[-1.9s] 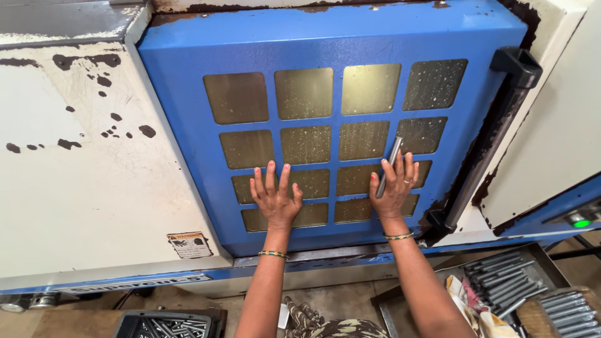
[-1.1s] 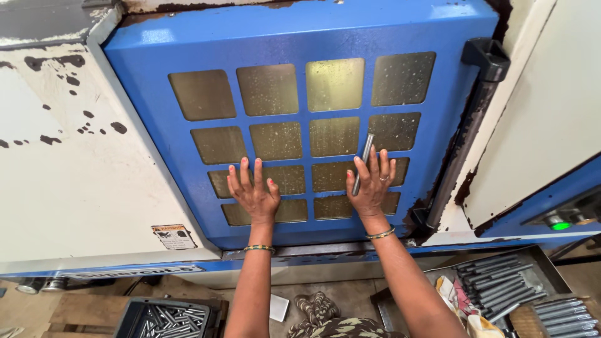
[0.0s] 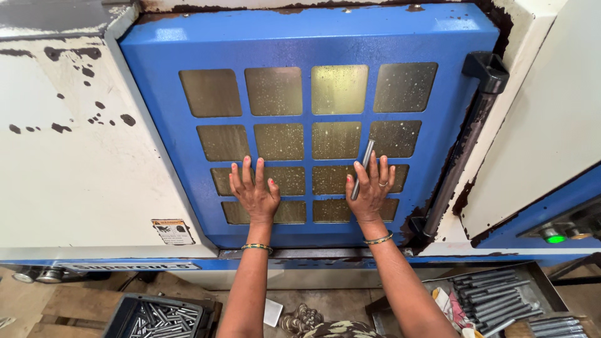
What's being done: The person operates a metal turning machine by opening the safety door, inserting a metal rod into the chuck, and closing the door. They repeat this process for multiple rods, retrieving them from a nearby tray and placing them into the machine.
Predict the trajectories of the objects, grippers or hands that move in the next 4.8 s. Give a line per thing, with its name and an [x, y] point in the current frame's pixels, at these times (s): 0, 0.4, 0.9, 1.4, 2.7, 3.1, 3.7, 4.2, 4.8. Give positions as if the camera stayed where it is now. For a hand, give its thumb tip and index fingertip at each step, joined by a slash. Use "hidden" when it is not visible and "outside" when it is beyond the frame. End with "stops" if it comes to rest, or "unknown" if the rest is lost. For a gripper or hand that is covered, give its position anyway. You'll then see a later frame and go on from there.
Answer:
blue sliding door with dark wet windows: [308, 139] [308, 139] [308, 139] [308, 139] [308, 139] [308, 139] [308, 139] [296, 146] [270, 143]
plain steel rod: [362, 169] [364, 173] [360, 178] [360, 186] [362, 189] [367, 194] [443, 242] [533, 317] outside
left hand: [270, 177]/[260, 157] [269, 181]/[259, 161] [263, 185]/[253, 165] [259, 193]/[248, 172] [259, 196]/[247, 173] [264, 199]/[251, 175] [378, 211]/[385, 192] [496, 191]/[483, 183] [453, 194]/[443, 194]
right hand: [350, 175]/[357, 163] [350, 178]/[358, 167] [347, 183]/[354, 171] [346, 191]/[353, 180] [347, 193]/[354, 182] [352, 199]/[360, 185] [432, 255]/[442, 226] [550, 335]/[534, 301] outside/[503, 326]

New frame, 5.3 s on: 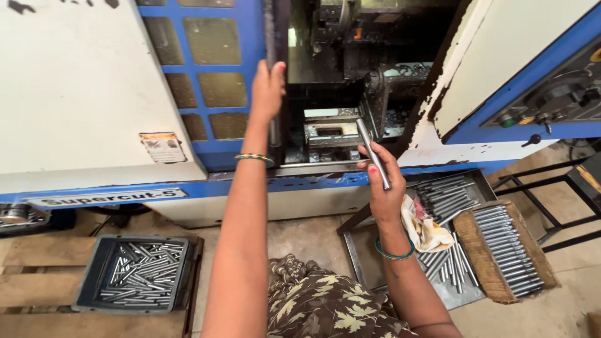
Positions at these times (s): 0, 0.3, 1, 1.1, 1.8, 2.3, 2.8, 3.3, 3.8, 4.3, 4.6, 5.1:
blue sliding door with dark wet windows: [193, 56] [178, 61] [169, 56] [171, 59] [172, 56] [161, 59] [164, 59] [165, 63] [167, 65] [160, 62] [157, 58] [162, 58]
plain steel rod: [373, 154] [350, 160] [304, 147] [299, 136] [288, 88] [283, 66] [274, 61] [273, 61] [265, 65] stops
machined steel rod: hidden [249, 84] [249, 84] [249, 84] [258, 66] [289, 65] [291, 79] [288, 77] [285, 91] [272, 92] stops
left hand: [284, 56]/[278, 64] [205, 55]/[200, 63] [172, 65]/[155, 70] [174, 66]/[157, 71] [194, 61]/[180, 66] [197, 62]/[184, 68] [198, 61]/[186, 67] [198, 61]/[187, 67] [198, 62]/[187, 66] [197, 68]/[188, 74] stops
right hand: [372, 165]/[374, 144] [363, 170]/[355, 150] [338, 149]/[316, 148] [322, 134]/[304, 134] [270, 59]/[267, 61] [302, 62]/[293, 66] [293, 54]/[279, 65] [283, 54]/[280, 63] [280, 60]/[270, 66] [278, 63]/[264, 63] stops

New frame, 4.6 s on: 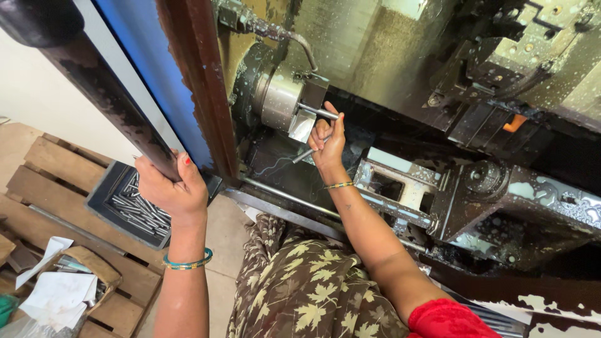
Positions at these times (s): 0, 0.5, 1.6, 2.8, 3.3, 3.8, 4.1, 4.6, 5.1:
blue sliding door with dark wet windows: [155, 75] [163, 78] [132, 54] [316, 178] [351, 199] [372, 228] stops
plain steel rod: [318, 111] [319, 112] [289, 172] hidden hidden hidden hidden hidden hidden
machined steel rod: [310, 151] [310, 153] [364, 292] outside outside outside outside outside outside
left hand: [184, 152]/[169, 155] [187, 151]/[171, 152] [155, 194]/[152, 191] [447, 337]/[432, 308] outside/[486, 332] outside/[475, 317] outside/[476, 327] outside/[477, 331] outside
right hand: [345, 113]/[326, 101] [346, 113]/[327, 101] [357, 248]/[373, 227] outside outside outside outside outside outside

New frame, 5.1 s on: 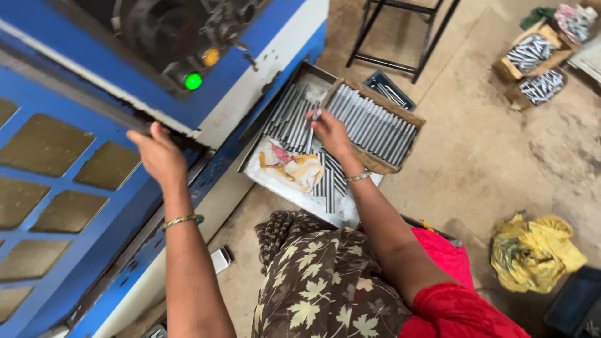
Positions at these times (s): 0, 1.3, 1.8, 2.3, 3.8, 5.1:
left hand: [154, 122]/[143, 127] [159, 206]/[130, 202] outside outside outside outside
right hand: [314, 125]/[309, 116] [230, 159]/[228, 151] outside outside outside outside

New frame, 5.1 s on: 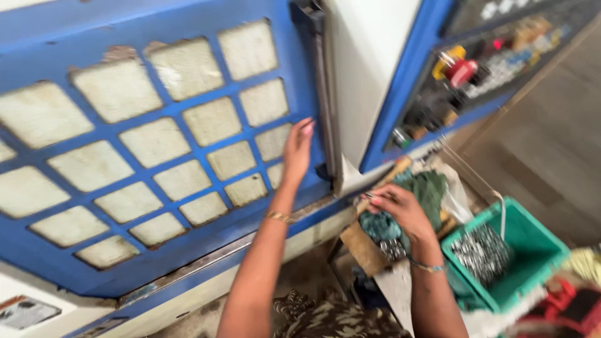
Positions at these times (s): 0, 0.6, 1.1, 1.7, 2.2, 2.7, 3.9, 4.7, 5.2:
blue sliding door with pale frosted windows: [160, 146] [134, 164] [54, 186] [14, 179] [13, 207] outside outside stops
small metal ring: [366, 196] [378, 202] [323, 204] [252, 215] [211, 196] [167, 181] [170, 180] [152, 185] [153, 185]
left hand: [308, 130]/[309, 121] [304, 113]/[314, 123] [175, 159]/[192, 165] [38, 221]/[16, 234] outside outside outside outside outside
right hand: [375, 198]/[372, 194] [383, 205]/[383, 202] [330, 206]/[327, 203] [259, 218]/[256, 216] [215, 197]/[216, 196] [168, 182]/[169, 181] [169, 170]/[165, 171] [153, 182]/[154, 183] [156, 182]/[157, 183]

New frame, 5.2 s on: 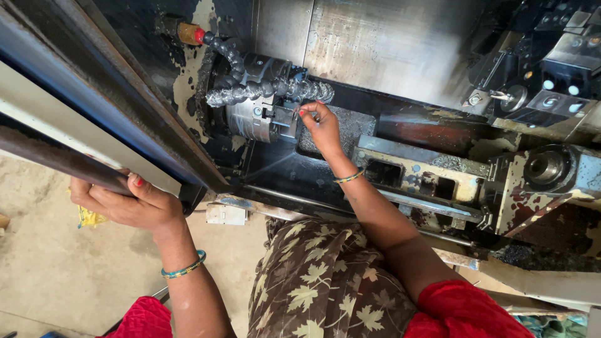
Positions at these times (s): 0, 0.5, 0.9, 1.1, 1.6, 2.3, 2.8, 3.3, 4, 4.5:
blue sliding door with pale frosted windows: [94, 99] [94, 99] [94, 99] [94, 99] [94, 99] [94, 99] [115, 76] [135, 38] [201, 93] [332, 116]
small metal ring: [297, 113] [294, 114] [296, 112] [298, 112] [303, 123] hidden hidden hidden hidden hidden
left hand: [132, 179]/[117, 171] [129, 182]/[117, 175] [129, 181]/[119, 177] [132, 178]/[120, 172] [137, 165]/[109, 153] [141, 157]/[103, 146] [140, 159]/[127, 160] [148, 177]/[139, 167] [291, 221]/[281, 204] [454, 264]/[441, 248]
right hand: [301, 112]/[301, 113] [300, 113]/[301, 106] [301, 113]/[301, 109] [302, 112]/[303, 109] [305, 127]/[301, 129] [306, 121]/[306, 131] [306, 119]/[305, 100] [304, 154]/[307, 132] [464, 316]/[499, 298] outside

